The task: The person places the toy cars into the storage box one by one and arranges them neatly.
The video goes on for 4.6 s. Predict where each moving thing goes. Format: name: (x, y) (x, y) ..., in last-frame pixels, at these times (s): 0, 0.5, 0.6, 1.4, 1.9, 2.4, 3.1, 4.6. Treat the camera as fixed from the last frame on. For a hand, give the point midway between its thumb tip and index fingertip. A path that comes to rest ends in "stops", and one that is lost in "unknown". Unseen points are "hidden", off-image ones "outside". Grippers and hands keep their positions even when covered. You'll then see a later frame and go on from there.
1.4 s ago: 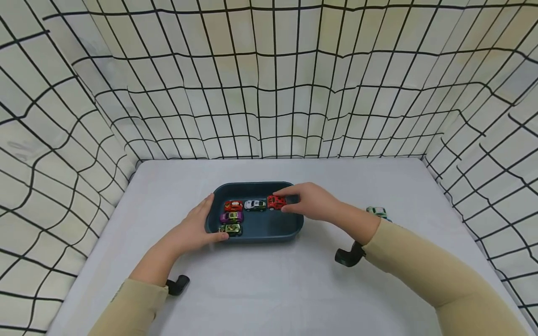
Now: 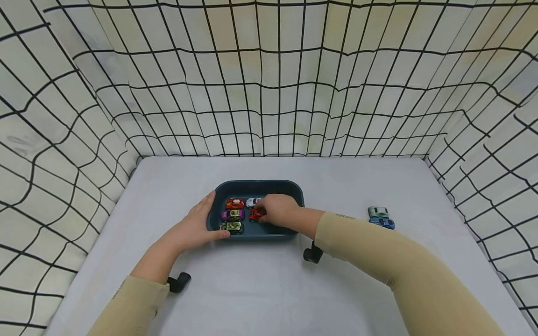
right hand: (247, 214) (247, 214) (246, 214) (247, 210) (252, 200) (286, 188) (362, 216) (373, 240)

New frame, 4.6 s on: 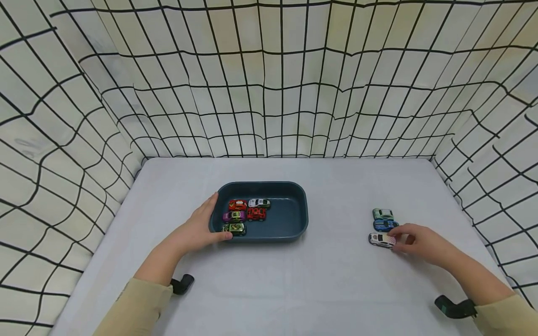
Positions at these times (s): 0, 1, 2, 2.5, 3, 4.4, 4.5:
white and pink toy car: (382, 240) (376, 241) (349, 220) (303, 211) (268, 217) (257, 226) (257, 226)
right hand: (378, 243) (369, 243) (344, 222) (298, 213) (262, 218) (253, 224) (253, 224)

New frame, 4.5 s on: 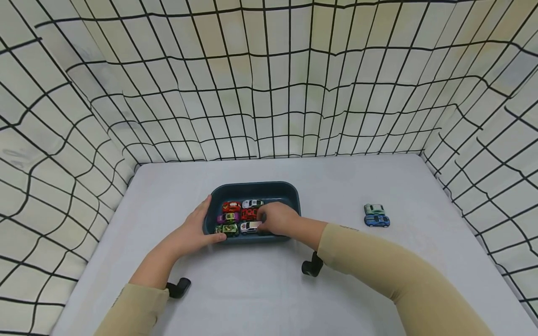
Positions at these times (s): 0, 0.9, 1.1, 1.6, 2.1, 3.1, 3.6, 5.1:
right hand: (248, 225) (251, 215) (256, 209) (287, 195) (336, 196) (363, 208) (363, 207) (364, 202)

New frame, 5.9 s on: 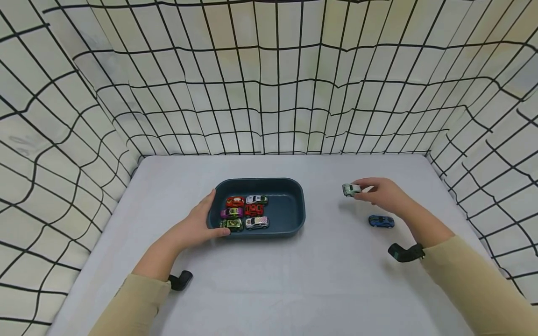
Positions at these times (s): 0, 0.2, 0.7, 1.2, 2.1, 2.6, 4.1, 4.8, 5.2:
pale green toy car: (351, 190) (335, 188) (294, 189) (278, 195) (275, 206) stops
right hand: (342, 190) (326, 189) (284, 189) (268, 196) (266, 205) (268, 206) (344, 207) (373, 222) (370, 222)

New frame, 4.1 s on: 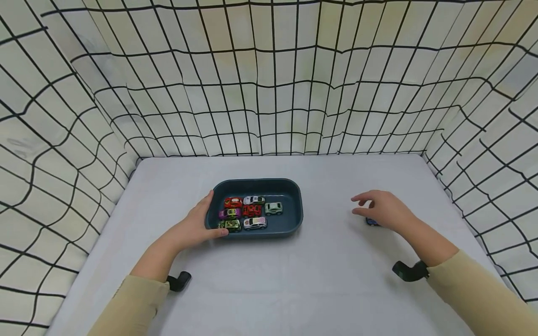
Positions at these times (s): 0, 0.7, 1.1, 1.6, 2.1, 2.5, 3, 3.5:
blue toy car: (372, 221) (378, 220) (378, 220) (372, 216) (339, 203) (307, 201) (278, 213) hidden
right hand: (341, 207) (370, 221) (368, 221) (362, 217) (330, 206) (296, 203) (270, 212) unknown

